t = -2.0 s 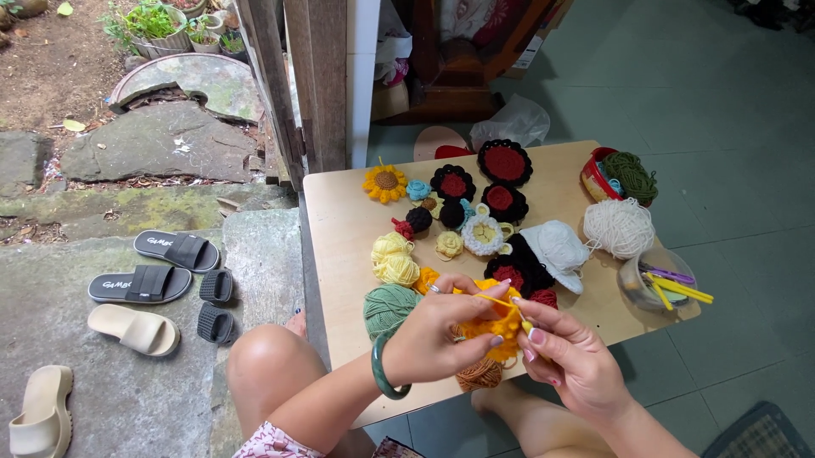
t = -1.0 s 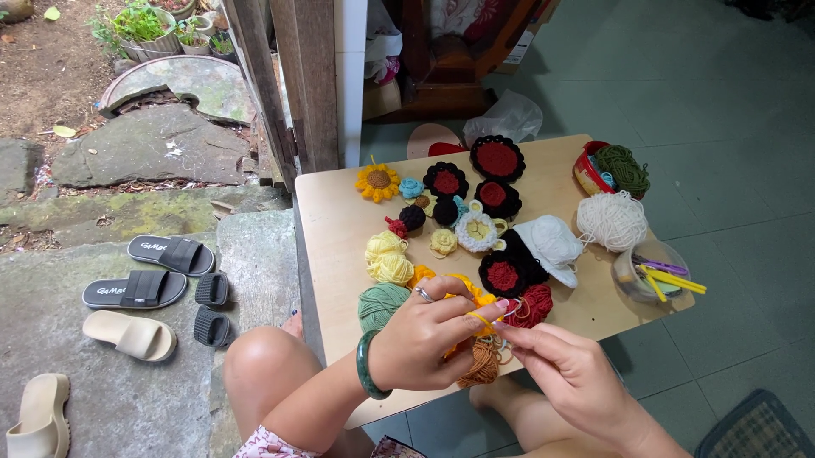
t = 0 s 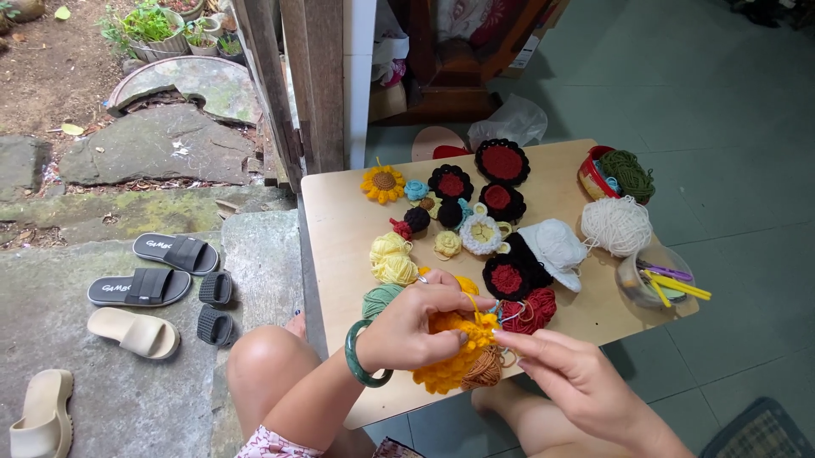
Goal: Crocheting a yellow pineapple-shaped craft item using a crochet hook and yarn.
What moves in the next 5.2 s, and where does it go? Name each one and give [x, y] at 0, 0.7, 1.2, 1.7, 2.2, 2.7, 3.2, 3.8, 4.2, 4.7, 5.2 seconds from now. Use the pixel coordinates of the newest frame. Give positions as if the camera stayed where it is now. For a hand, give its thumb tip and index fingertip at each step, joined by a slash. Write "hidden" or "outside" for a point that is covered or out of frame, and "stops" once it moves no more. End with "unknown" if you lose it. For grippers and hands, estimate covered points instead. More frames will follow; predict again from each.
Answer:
yellow crocheted pineapple piece: [455, 356] [472, 339] [455, 362] [445, 365] [465, 362] [443, 369] [440, 369] [454, 364] [471, 354] [454, 351] [484, 319]
yellow-handled crochet hook: [509, 342] [511, 340] [527, 347] [517, 356] [506, 330] [509, 347] [523, 362] [508, 354] [510, 331] [505, 346] [507, 330]
left hand: [453, 337]/[489, 311] [476, 339]/[504, 307] [470, 341]/[497, 297] [460, 340]/[494, 314] [477, 335]/[499, 293] [452, 338]/[493, 314] [449, 346]/[494, 326] [458, 342]/[500, 327] [473, 335]/[497, 282] [464, 347]/[501, 321] [488, 328]/[497, 289]
right hand: [531, 366]/[495, 339] [519, 350]/[495, 320] [518, 358]/[507, 334] [528, 371]/[513, 353] [511, 355]/[492, 324] [523, 368]/[500, 341] [523, 375]/[503, 351] [520, 366]/[495, 336] [519, 345]/[505, 311] [530, 374]/[491, 345] [514, 341]/[494, 324]

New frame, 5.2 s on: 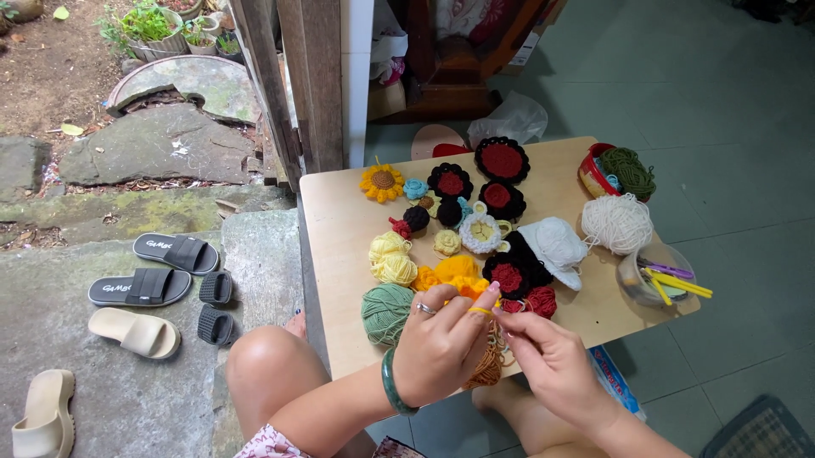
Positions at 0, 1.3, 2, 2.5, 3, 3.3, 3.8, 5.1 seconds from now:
yellow crocheted pineapple piece: [484, 318] [463, 361] [450, 371] [446, 374] [455, 378] [448, 377] [439, 382] [448, 357]
yellow-handled crochet hook: [507, 329] [511, 345] [524, 345] [516, 355] [506, 335] [519, 348] [507, 351] [502, 345]
left hand: [488, 327]/[497, 288] [470, 345]/[501, 321] [460, 340]/[501, 299] [458, 339]/[499, 314] [468, 335]/[501, 295] [460, 337]/[500, 302] [450, 342]/[496, 314] [456, 346]/[498, 314]
right hand: [514, 341]/[494, 323] [517, 357]/[495, 332] [515, 358]/[501, 326] [526, 371]/[504, 345] [509, 359]/[487, 332] [514, 360]/[499, 335] [525, 375]/[499, 351] [528, 373]/[489, 344]

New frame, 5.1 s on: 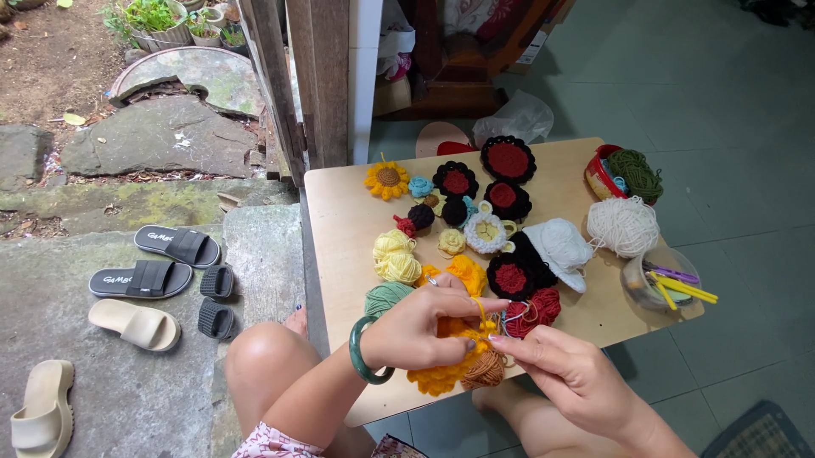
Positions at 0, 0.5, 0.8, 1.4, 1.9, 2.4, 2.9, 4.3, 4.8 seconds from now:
yellow crocheted pineapple piece: [451, 356] [481, 312] [463, 359] [468, 334] [477, 328] [454, 368] [446, 375] [441, 380] [446, 374]
yellow-handled crochet hook: [506, 345] [508, 332] [510, 332] [515, 341] [511, 335] [530, 348] [511, 345] [510, 348] [511, 356]
left hand: [459, 344]/[502, 313] [484, 334]/[500, 286] [477, 330]/[497, 286] [476, 333]/[500, 300] [480, 337]/[510, 301] [463, 337]/[502, 295] [464, 336]/[499, 309] [457, 340]/[499, 314] [460, 346]/[508, 322]
right hand: [531, 372]/[492, 343] [520, 346]/[499, 323] [514, 351]/[501, 331] [523, 362]/[499, 333] [519, 347]/[499, 316] [521, 359]/[503, 331] [529, 371]/[497, 339] [526, 372]/[502, 348] [523, 363]/[495, 341]

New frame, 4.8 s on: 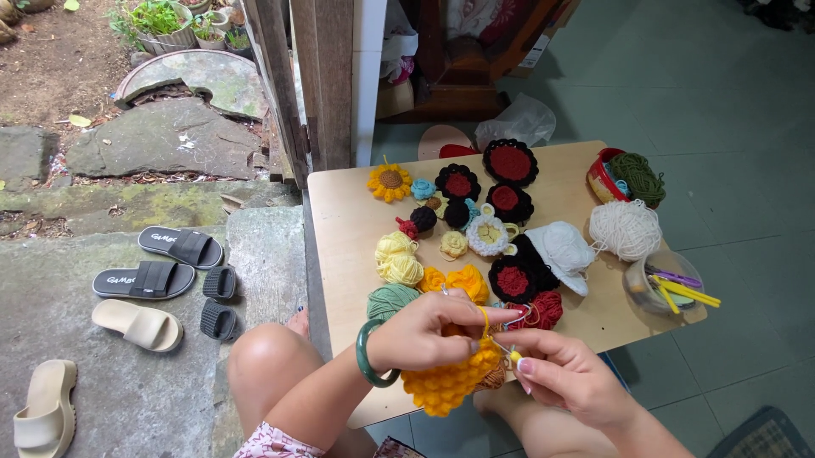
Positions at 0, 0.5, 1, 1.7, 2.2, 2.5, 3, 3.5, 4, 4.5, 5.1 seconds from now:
yellow crocheted pineapple piece: [450, 375] [464, 368] [456, 354] [489, 348] [454, 358] [459, 375] [486, 329] [458, 375] [449, 380] [477, 329] [454, 378]
yellow-handled crochet hook: [514, 358] [519, 343] [508, 348] [515, 330] [509, 336] [527, 349] [520, 344] [534, 352] [541, 360] [520, 343] [522, 344]
left hand: [463, 347]/[512, 324] [471, 344]/[511, 294] [461, 346]/[508, 320] [495, 328]/[504, 283] [460, 332]/[496, 301] [474, 347]/[485, 340] [488, 332]/[510, 306] [475, 341]/[507, 304] [470, 335]/[504, 313] [484, 331]/[515, 300] [466, 330]/[505, 298]
right hand: [527, 365]/[499, 342] [526, 363]/[509, 332] [529, 374]/[493, 349] [525, 342]/[516, 321] [526, 368]/[496, 331] [531, 368]/[507, 336] [526, 356]/[503, 329] [524, 363]/[514, 329] [533, 371]/[519, 354] [523, 340]/[500, 307] [526, 362]/[513, 338]

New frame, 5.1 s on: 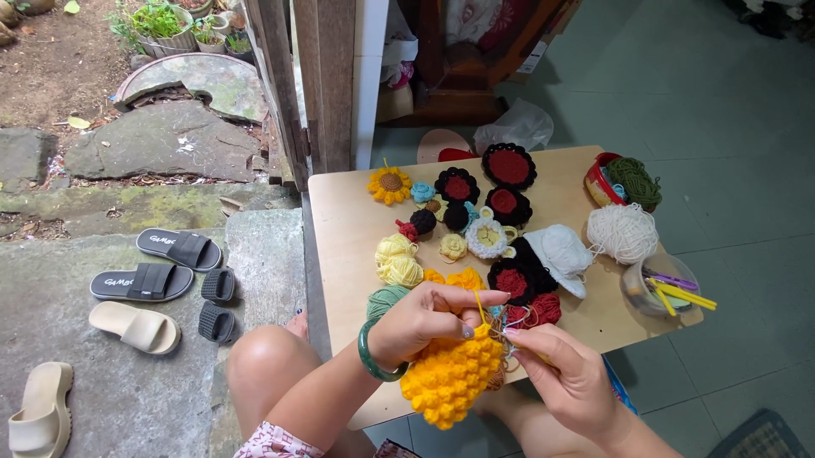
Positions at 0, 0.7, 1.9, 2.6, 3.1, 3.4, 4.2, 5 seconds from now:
yellow crocheted pineapple piece: [451, 378] [454, 373] [455, 358] [484, 348] [455, 355] [456, 374] [471, 363] [486, 316]
left hand: [463, 330]/[501, 298] [467, 345]/[513, 321] [462, 346]/[507, 315] [482, 333]/[498, 285] [456, 331]/[490, 313] [483, 347]/[485, 342] [488, 342]/[484, 343] [487, 327]/[510, 293]
right hand: [522, 362]/[509, 338] [520, 365]/[494, 334] [530, 375]/[495, 348] [518, 356]/[508, 333] [529, 367]/[495, 337] [526, 365]/[501, 331] [523, 364]/[496, 332] [521, 349]/[500, 319]

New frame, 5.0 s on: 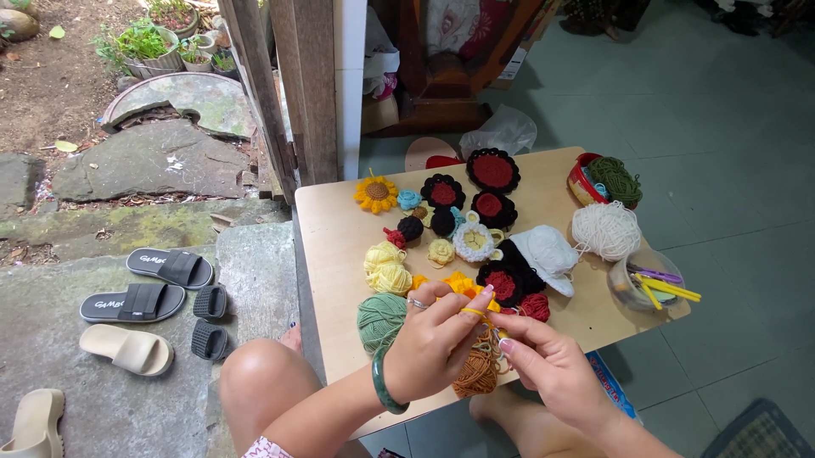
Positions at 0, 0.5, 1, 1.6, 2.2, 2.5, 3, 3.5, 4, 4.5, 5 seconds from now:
yellow crocheted pineapple piece: [471, 318] [453, 371] [438, 374] [459, 378] [437, 381] [434, 385] [466, 363] [448, 363] [457, 333] [475, 348] [443, 353]
yellow-handled crochet hook: [503, 336] [526, 346] [531, 352] [502, 333] [518, 349] [507, 358] [508, 338] [502, 348] [499, 341] [502, 332] [496, 330]
left hand: [474, 329]/[493, 294] [469, 343]/[494, 302] [458, 331]/[482, 316] [471, 338]/[493, 300] [451, 334]/[486, 306] [452, 338]/[485, 316] [476, 336]/[484, 330] [453, 347]/[492, 311] [456, 344]/[494, 310] [479, 333]/[487, 287] [449, 326]/[479, 295]
right hand: [510, 350]/[488, 321] [515, 358]/[510, 325] [520, 363]/[509, 345] [503, 353]/[485, 327] [511, 363]/[496, 343] [518, 372]/[501, 352] [515, 338]/[493, 307] [522, 373]/[489, 350] [517, 368]/[488, 341] [510, 344]/[504, 327] [511, 360]/[482, 327]

